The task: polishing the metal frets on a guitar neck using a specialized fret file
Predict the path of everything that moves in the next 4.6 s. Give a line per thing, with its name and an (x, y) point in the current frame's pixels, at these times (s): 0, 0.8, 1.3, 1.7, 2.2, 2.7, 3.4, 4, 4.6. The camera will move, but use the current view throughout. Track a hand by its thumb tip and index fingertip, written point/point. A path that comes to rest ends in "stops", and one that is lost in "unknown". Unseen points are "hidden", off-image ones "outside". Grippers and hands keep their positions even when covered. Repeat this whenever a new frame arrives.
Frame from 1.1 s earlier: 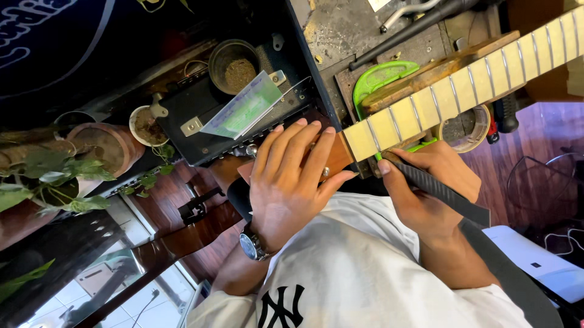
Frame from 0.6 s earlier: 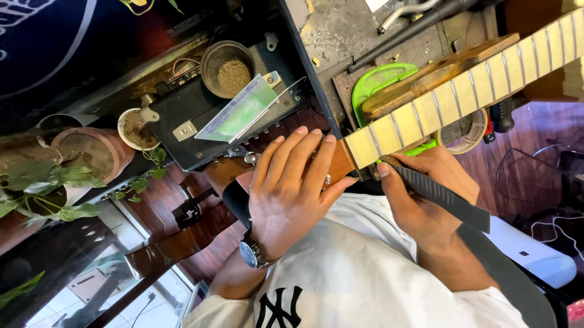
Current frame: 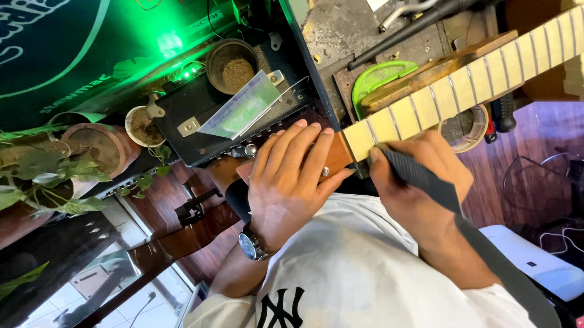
fret file with dark ribbed grip: (420, 178) (415, 159) (422, 182) (414, 156) (396, 109) (389, 108) (394, 119) (396, 132) (400, 138)
right hand: (378, 143)/(386, 148) (372, 135)/(380, 140) (381, 152)/(389, 154) (372, 133)/(381, 134) (366, 109)/(374, 107) (365, 107)/(374, 111) (366, 110)/(380, 121) (369, 118)/(379, 126) (371, 122)/(379, 127)

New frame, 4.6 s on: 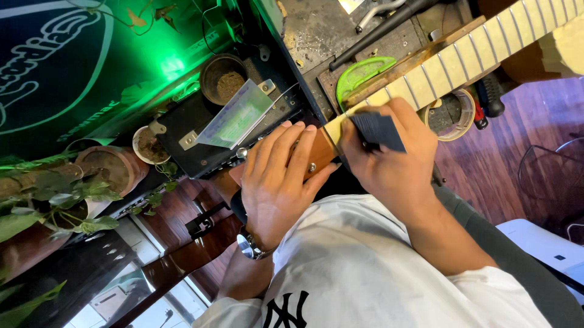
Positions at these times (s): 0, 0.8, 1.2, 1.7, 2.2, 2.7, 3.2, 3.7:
fret file with dark ribbed grip: (376, 129) (405, 190) (449, 220) (474, 212) (490, 196) (501, 93) (524, 93) (542, 90)
left hand: (335, 159)/(312, 129) (341, 158)/(315, 130) (345, 154)/(320, 125) (368, 151)/(363, 124) (406, 173)/(397, 166) (359, 140)/(340, 120) (368, 141)/(344, 120) (370, 148)/(346, 127)
right hand: (350, 117)/(358, 121) (374, 176)/(378, 178) (406, 205)/(405, 210) (423, 199)/(426, 204) (441, 180)/(440, 184) (478, 88)/(488, 76) (500, 112)/(528, 69) outside

